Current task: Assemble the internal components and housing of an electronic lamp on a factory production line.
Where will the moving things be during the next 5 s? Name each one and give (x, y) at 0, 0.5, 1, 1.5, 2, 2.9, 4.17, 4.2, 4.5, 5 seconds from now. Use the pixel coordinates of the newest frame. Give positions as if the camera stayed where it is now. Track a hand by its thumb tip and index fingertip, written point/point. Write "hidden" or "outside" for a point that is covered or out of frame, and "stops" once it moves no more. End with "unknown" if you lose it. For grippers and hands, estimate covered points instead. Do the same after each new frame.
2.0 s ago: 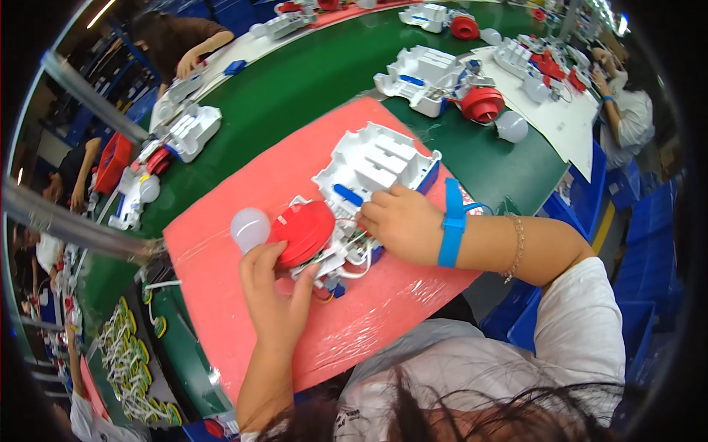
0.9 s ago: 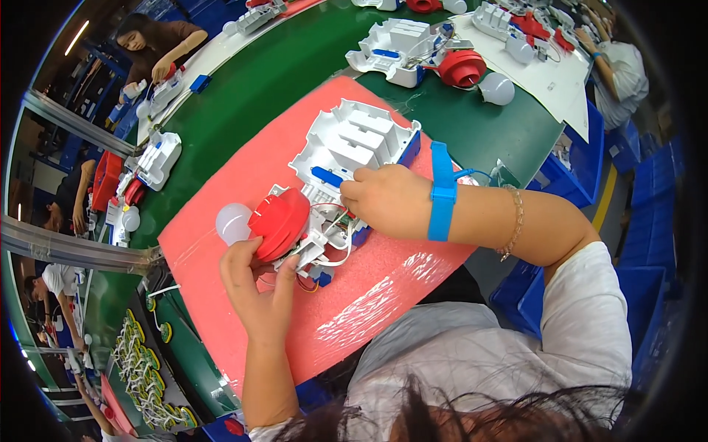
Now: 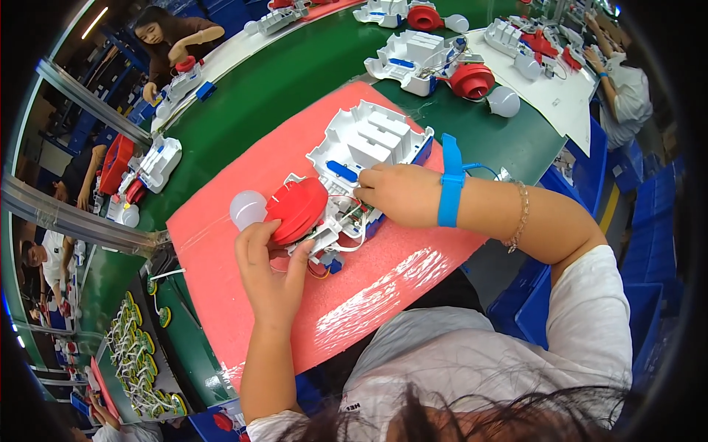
white and blue lamp assembly with red head and bulb: (345, 177) (345, 176) (339, 181) (320, 223) (318, 222) (338, 240) (338, 240) (338, 240) (338, 240) (311, 222)
round green and yellow circuit board with white cable: (153, 286) (153, 286) (153, 286) (154, 278) (155, 272) (120, 286) hidden hidden hidden (239, 248)
left hand: (309, 244)/(277, 222) (308, 248)/(279, 226) (299, 246)/(269, 224) (168, 275)/(160, 268) (166, 270)/(151, 277) (118, 281)/(114, 271) (278, 202)/(282, 184) (277, 201)/(280, 183) (281, 205)/(286, 186) (231, 224)/(235, 211)
right hand: (383, 203)/(361, 191) (379, 205)/(363, 194) (396, 216)/(376, 207) (371, 269)/(353, 265) (370, 273)/(354, 269) (363, 268)/(346, 264) (343, 219)/(340, 225) (344, 219)/(340, 225) (346, 225)/(342, 228) (397, 230)/(385, 209)

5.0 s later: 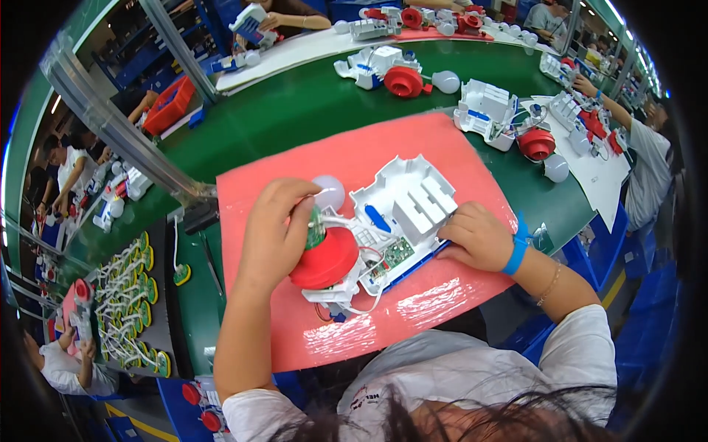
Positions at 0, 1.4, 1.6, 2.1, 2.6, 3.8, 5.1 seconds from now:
white and blue lamp assembly with red head and bulb: (382, 227) (263, 107) (263, 107) (263, 107) (263, 107) (263, 107) hidden
white and blue lamp assembly with red head and bulb: (379, 69) (359, 105) (350, 178) (376, 232) (390, 220) (422, 235) (424, 246)
left hand: (308, 202)/(314, 191) (299, 205)/(294, 190) (275, 202)/(266, 183) (314, 213)/(312, 219) (397, 164)/(350, 130) (451, 179)/(401, 125) (458, 190)/(427, 134)
right hand: (446, 258)/(442, 236) (387, 149)/(375, 134) (414, 226)/(403, 220) (421, 159)/(424, 133) (423, 136)/(390, 139) (449, 230)/(439, 219) (461, 236)/(442, 224)

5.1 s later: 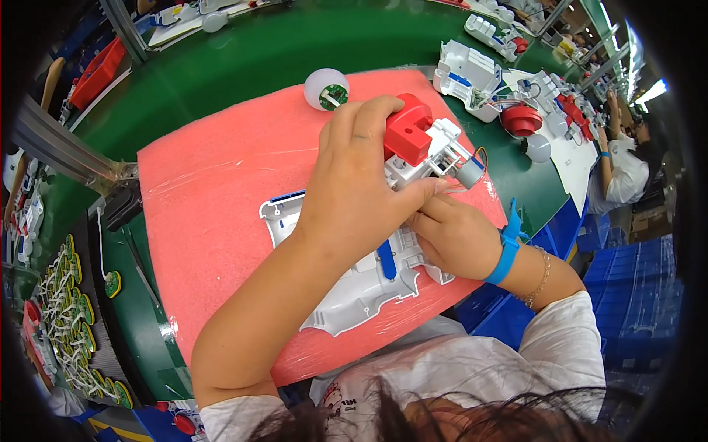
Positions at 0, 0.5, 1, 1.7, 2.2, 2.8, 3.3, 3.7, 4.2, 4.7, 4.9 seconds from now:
white and blue lamp assembly with red head and bulb: (376, 243) (380, 247) (380, 255) (379, 257) (378, 251) (368, 227) (369, 221) (370, 221) (371, 221) (364, 222) (363, 224)
left hand: (430, 184)/(395, 102) (428, 189)/(397, 106) (430, 181)/(394, 102) (436, 181)/(396, 100) (422, 189)/(397, 104) (386, 158)/(343, 92) (377, 161)/(333, 86) (377, 157)/(335, 92) (382, 152)/(328, 86) (380, 145)/(324, 89) (382, 149)/(329, 90)
right hand: (423, 232)/(401, 217) (421, 233)/(407, 219) (408, 230)/(406, 217) (424, 231)/(407, 214) (419, 235)/(408, 217) (435, 196)/(426, 171) (434, 195)/(430, 183) (450, 193)/(449, 178) (412, 189)/(398, 181) (391, 211)/(382, 200) (392, 213)/(385, 203)

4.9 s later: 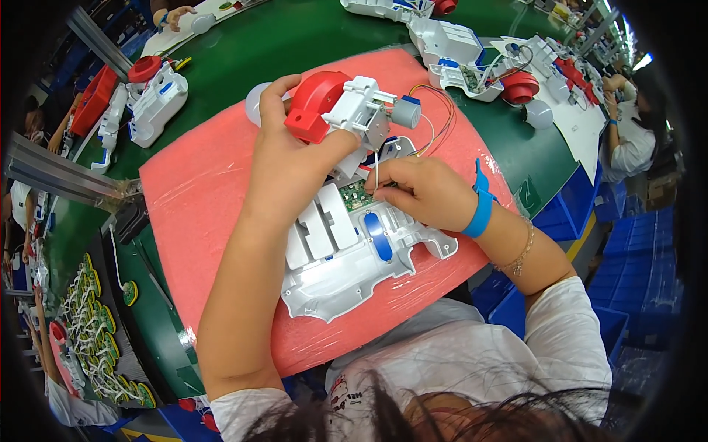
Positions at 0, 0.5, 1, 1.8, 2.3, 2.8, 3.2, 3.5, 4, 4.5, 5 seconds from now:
white and blue lamp assembly with red head and bulb: (352, 210) (353, 212) (348, 216) (344, 215) (350, 217) (316, 260) (305, 279) stops
white and blue lamp assembly with red head and bulb: (389, 6) (389, 6) (389, 6) (389, 6) (389, 6) (389, 6) (389, 6) (281, 28) (374, 101) (390, 119) (390, 119)
round green and yellow circuit board with white cable: (129, 293) (129, 293) (129, 293) (129, 293) (129, 293) (129, 293) (129, 293) (122, 299) (111, 307) (204, 357) hidden
left hand: (356, 133)/(301, 83) (357, 140)/(315, 91) (364, 141)/(320, 93) (341, 138)/(311, 110) (348, 143)/(321, 113) (294, 193)/(269, 155) (169, 246)/(141, 224) (143, 273)/(124, 268) (112, 299)/(106, 289) (233, 359)/(234, 343) (261, 267)/(263, 248)
right hand: (383, 196)/(375, 187) (389, 200)/(388, 196) (410, 211)/(385, 202) (404, 203)/(378, 193) (409, 208)/(381, 203) (380, 251)/(354, 244) (310, 54)/(314, 18) (332, 47)/(332, 37) (441, 137)/(442, 129) (326, 254)/(297, 244) (311, 266)/(298, 262)

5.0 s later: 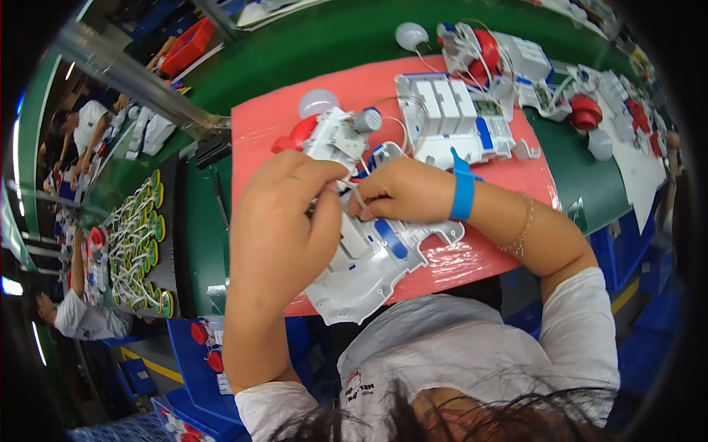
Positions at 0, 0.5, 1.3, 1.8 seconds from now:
round green and yellow circuit board with white cable: (313, 208) (307, 233) (305, 245) (294, 243)
left hand: (328, 189)/(335, 175) (325, 209)/(336, 192) (328, 216)/(331, 202) (316, 221)/(320, 208)

